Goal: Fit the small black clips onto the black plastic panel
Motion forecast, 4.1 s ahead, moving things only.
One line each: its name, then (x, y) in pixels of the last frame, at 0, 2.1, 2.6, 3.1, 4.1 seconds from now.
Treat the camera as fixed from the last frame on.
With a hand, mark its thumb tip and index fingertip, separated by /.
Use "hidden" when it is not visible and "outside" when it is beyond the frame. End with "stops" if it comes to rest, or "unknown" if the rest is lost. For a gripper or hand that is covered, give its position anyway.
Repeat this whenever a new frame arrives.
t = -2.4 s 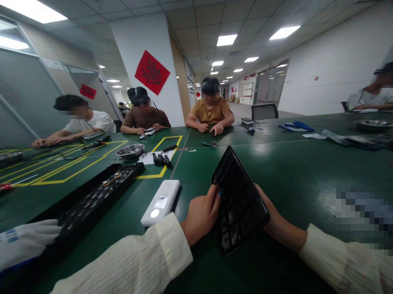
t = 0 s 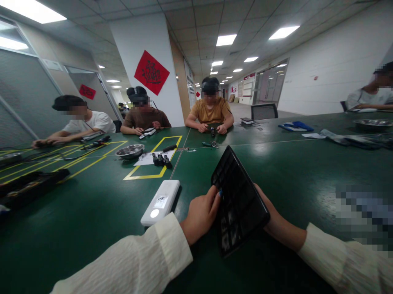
glossy black plastic panel: (238, 203) (220, 208) (221, 216) (219, 214) (224, 206)
small black clip: hidden (242, 185) (218, 192) (213, 187) (213, 187)
right hand: (248, 190)/(245, 186) (232, 190)/(234, 169) (219, 202)/(220, 170) (233, 262)/(226, 224) (245, 243)/(226, 223)

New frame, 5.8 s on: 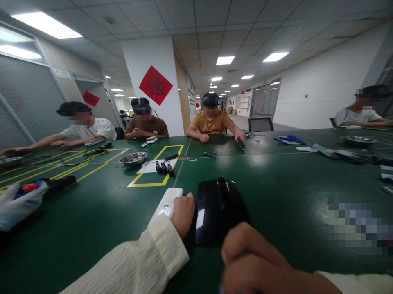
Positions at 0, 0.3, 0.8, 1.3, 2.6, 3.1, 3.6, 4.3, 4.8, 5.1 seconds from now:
glossy black plastic panel: (222, 212) (223, 211) (223, 210) (233, 203) (305, 174) (317, 174) stops
small black clip: (223, 189) (223, 189) (223, 189) (234, 184) (308, 164) (323, 162) (321, 159) (317, 154) (222, 199) (204, 221)

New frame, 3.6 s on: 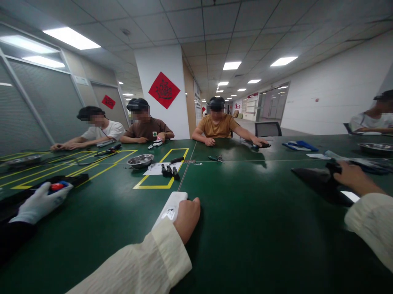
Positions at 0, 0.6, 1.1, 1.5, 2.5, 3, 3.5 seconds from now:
glossy black plastic panel: (329, 185) (329, 185) (329, 185) (329, 185) hidden hidden (304, 168)
small black clip: (335, 167) (331, 162) (227, 205) (208, 228) stops
right hand: (333, 173)/(335, 164) (338, 158)/(336, 156) (240, 214)/(228, 210) (237, 240)/(218, 226) unknown

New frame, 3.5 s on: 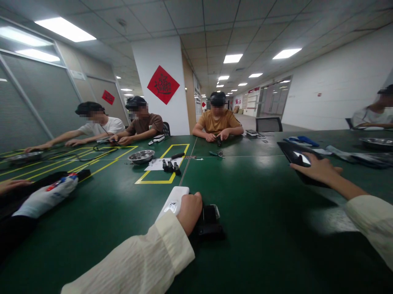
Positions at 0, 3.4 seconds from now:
glossy black plastic panel: (305, 163) (245, 216)

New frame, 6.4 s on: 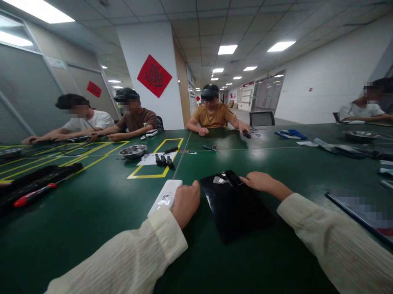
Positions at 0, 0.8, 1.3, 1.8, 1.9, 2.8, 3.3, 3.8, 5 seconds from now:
glossy black plastic panel: (235, 206) (235, 206) (235, 206) (234, 208) (235, 207) (237, 188) (232, 199) (230, 200) (233, 201)
left hand: (194, 190)/(193, 193) (210, 199)/(205, 201) (208, 189)/(218, 200) (203, 184)/(206, 195) (200, 181)/(203, 190) (214, 188)/(213, 201) (214, 190)/(215, 202) (217, 190)/(214, 203) (218, 192)/(219, 199)
right hand: (240, 178)/(250, 187) (244, 183)/(244, 183) (220, 190)/(217, 191) (224, 182)/(220, 164) (227, 181)/(223, 165) (245, 187)/(243, 180) (240, 190)/(235, 183) stops

